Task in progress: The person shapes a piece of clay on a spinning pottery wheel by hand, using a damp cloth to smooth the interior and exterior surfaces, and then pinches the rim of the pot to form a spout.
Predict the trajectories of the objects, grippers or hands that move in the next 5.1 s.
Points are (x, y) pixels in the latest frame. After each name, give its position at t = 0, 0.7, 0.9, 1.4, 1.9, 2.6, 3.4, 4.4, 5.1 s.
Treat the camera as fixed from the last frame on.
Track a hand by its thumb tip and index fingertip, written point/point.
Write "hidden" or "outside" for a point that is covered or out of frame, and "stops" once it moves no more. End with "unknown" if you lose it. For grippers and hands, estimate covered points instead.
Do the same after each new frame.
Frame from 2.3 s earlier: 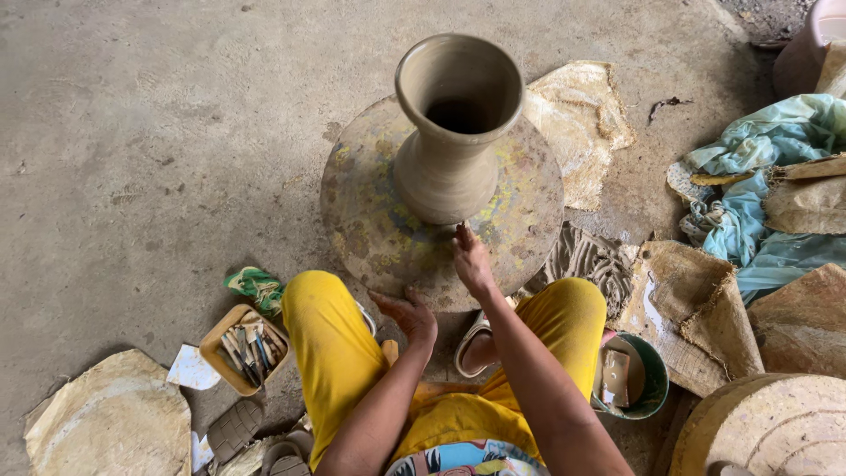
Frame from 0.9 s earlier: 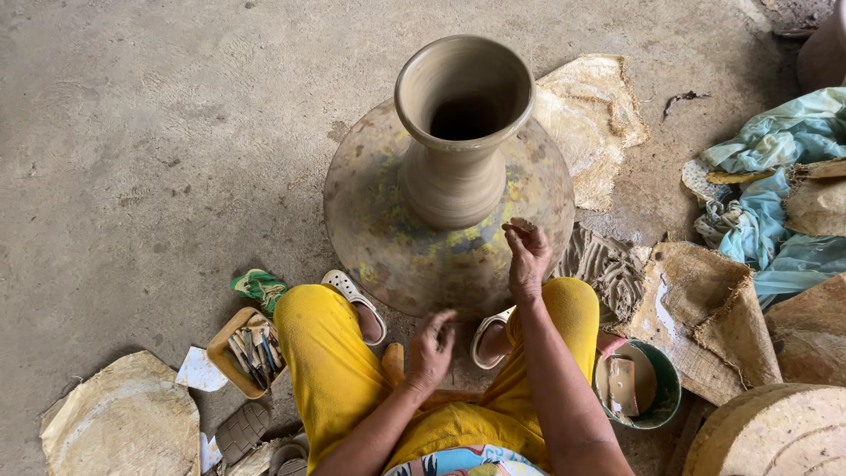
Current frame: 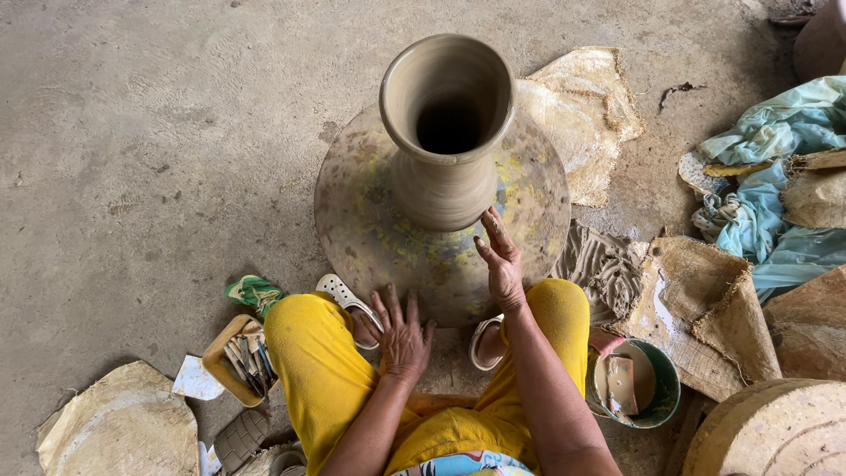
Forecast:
left hand: (431, 319)/(405, 289) (453, 348)/(444, 306) (460, 349)/(462, 312) (450, 308)/(447, 289) (334, 132)/(365, 105) (336, 104)/(385, 87) (348, 103)/(395, 94) (402, 49)/(439, 51) (402, 54)/(447, 70)
right hand: (478, 241)/(488, 211) (491, 232)/(490, 208) (492, 233)/(487, 222) (535, 212)/(540, 190) (435, 210)/(437, 119) (461, 154)/(473, 95) (422, 203)/(427, 174) (408, 195)/(424, 182) (412, 211)/(414, 150)

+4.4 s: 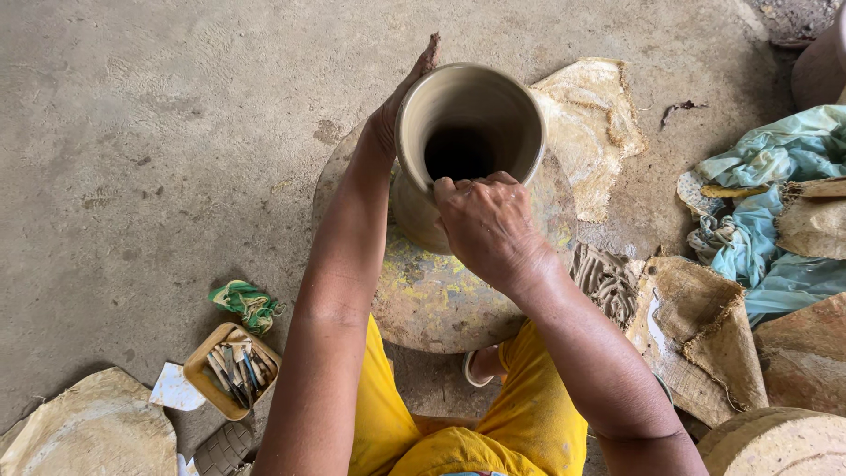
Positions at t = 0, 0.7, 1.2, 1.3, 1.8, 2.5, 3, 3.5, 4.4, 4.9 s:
left hand: (428, 49)/(467, 54) (432, 58)/(478, 79) (438, 55)/(484, 78) (437, 56)/(483, 79) (426, 76)/(469, 96) (425, 83)/(467, 102) (419, 78)/(460, 97) (418, 80)/(460, 99) (418, 79)/(459, 96) (409, 72)/(464, 110)
right hand: (437, 218)/(455, 205) (442, 237)/(451, 173) (423, 243)/(497, 195) (422, 242)/(493, 193) (423, 239)/(486, 192) (434, 237)/(474, 195) (428, 247)/(462, 183) (427, 250)/(452, 206) (436, 254)/(450, 195) (447, 242)/(448, 200)

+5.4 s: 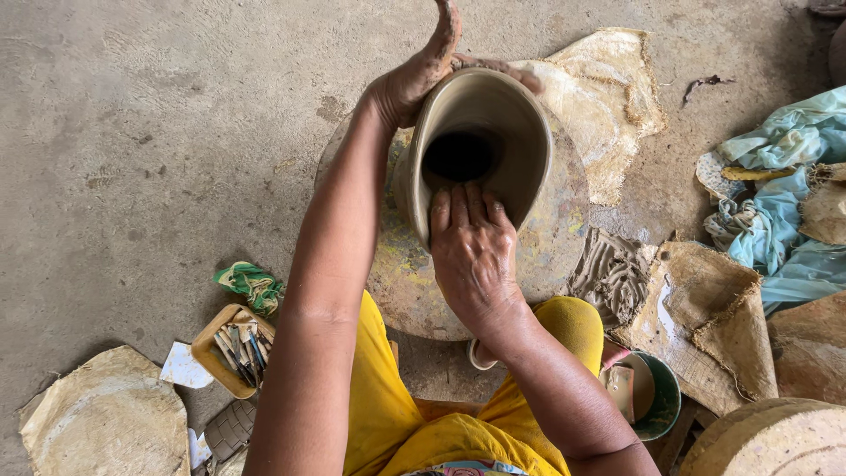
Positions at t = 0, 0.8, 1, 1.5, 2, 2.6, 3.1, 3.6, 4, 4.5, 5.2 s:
wet clay pot: (473, 159) (473, 157) (469, 154) (472, 153) (469, 152) (467, 148) (463, 157) (484, 153) (487, 153) (496, 145) (484, 143)
left hand: (446, 33)/(471, 2) (381, 158)/(405, 108) (375, 165)/(402, 115) (381, 163)/(382, 103) (352, 207)/(369, 152) (473, 362)/(455, 304) (492, 370)/(471, 300) (500, 349)/(491, 307) (487, 348)/(476, 302) (491, 344)/(484, 305) (413, 234)/(370, 203)
right hand: (448, 230)/(449, 190) (561, 122)/(528, 109) (549, 126)/(524, 115) (560, 125)/(528, 93) (459, 275)/(466, 213) (466, 211)/(465, 190) (497, 260)/(489, 235) (478, 240)/(577, 167) (523, 217)/(586, 150) (546, 199)/(589, 147) (524, 194)/(569, 93)

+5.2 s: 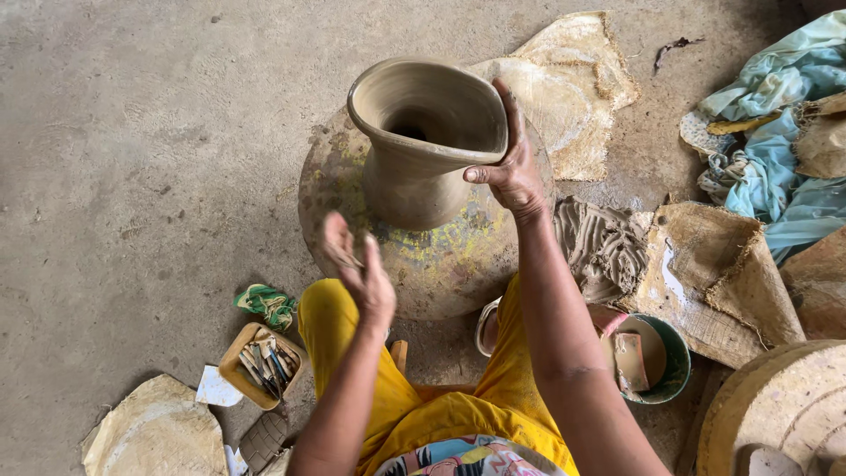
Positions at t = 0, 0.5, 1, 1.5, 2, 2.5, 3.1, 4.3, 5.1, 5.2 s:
left hand: (379, 236)/(338, 216) (449, 292)/(419, 267) (444, 291)/(416, 268) (445, 291)/(419, 267) (439, 291)/(415, 268) (435, 292)/(411, 269) (442, 292)/(415, 270) (447, 283)/(426, 265) (442, 313)/(407, 273) (450, 327)/(416, 280)
right hand: (463, 180)/(495, 83) (467, 178)/(508, 101) (490, 176)/(522, 124) (497, 177)/(521, 121) (501, 184)/(520, 145) (482, 193)/(517, 126) (404, 171)/(433, 48) (467, 169)/(472, 148) (475, 147)/(484, 114) (482, 128)/(481, 98)

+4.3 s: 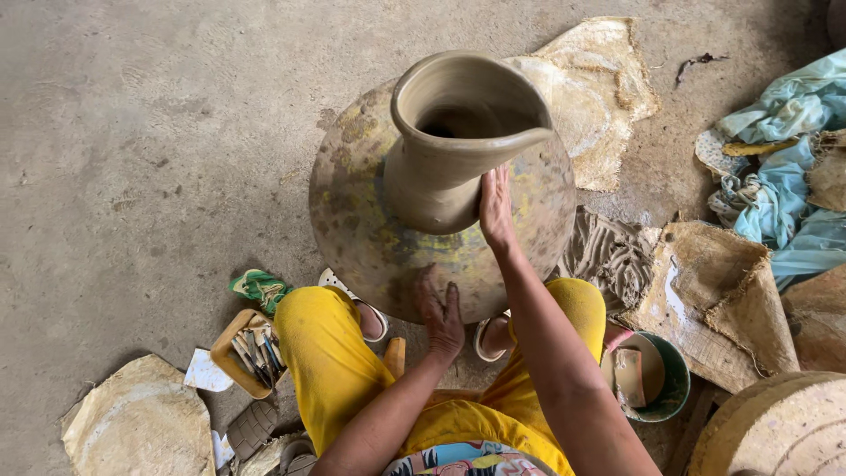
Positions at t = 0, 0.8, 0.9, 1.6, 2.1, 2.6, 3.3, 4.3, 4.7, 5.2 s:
left hand: (456, 286)/(434, 265) (446, 315)/(413, 271) (453, 329)/(422, 279) (482, 348)/(467, 295) (388, 194)/(382, 150) (361, 124)/(370, 103) (378, 114)/(407, 111) (366, 107)/(395, 84) (378, 163)/(387, 114) (402, 169)/(400, 127)
right hand: (486, 171)/(491, 150) (502, 150)/(510, 116) (511, 131)/(509, 99) (455, 197)/(500, 116) (459, 221)/(498, 123) (532, 85)/(505, 85) (501, 86)/(486, 92) (499, 80)/(503, 96) (527, 141)/(508, 113) (486, 182)/(492, 143)

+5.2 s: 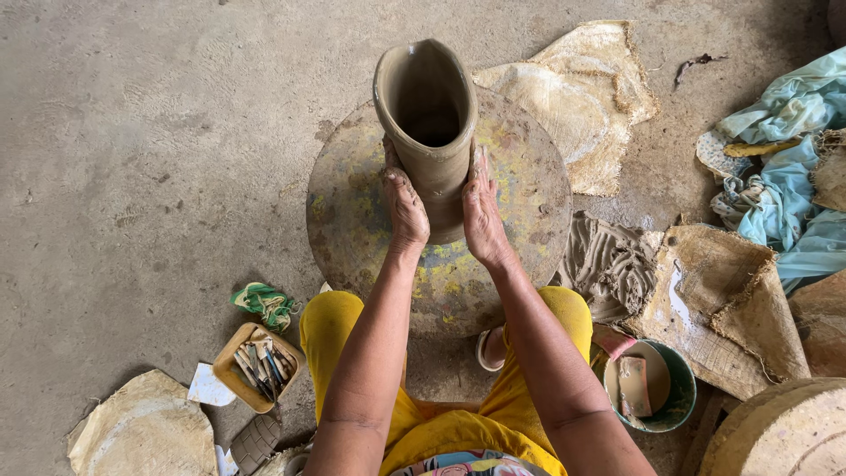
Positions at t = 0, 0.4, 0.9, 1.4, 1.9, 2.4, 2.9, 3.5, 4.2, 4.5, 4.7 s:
left hand: (388, 174)/(388, 134) (390, 177)/(391, 134) (398, 174)/(388, 130) (421, 204)/(392, 136) (421, 206)/(392, 136) (413, 217)/(359, 184) (465, 359)/(435, 300) (473, 359)/(464, 297) (491, 354)/(489, 326) (483, 349)/(479, 325) (473, 347)/(459, 309)
right hand: (469, 187)/(478, 149) (482, 170)/(478, 135) (474, 185)/(483, 139) (468, 192)/(475, 133) (460, 193)/(473, 133) (482, 197)/(488, 194) (442, 202)/(488, 157) (426, 209)/(477, 147) (430, 201)/(484, 148) (432, 227)/(495, 163) (435, 215)/(492, 158)

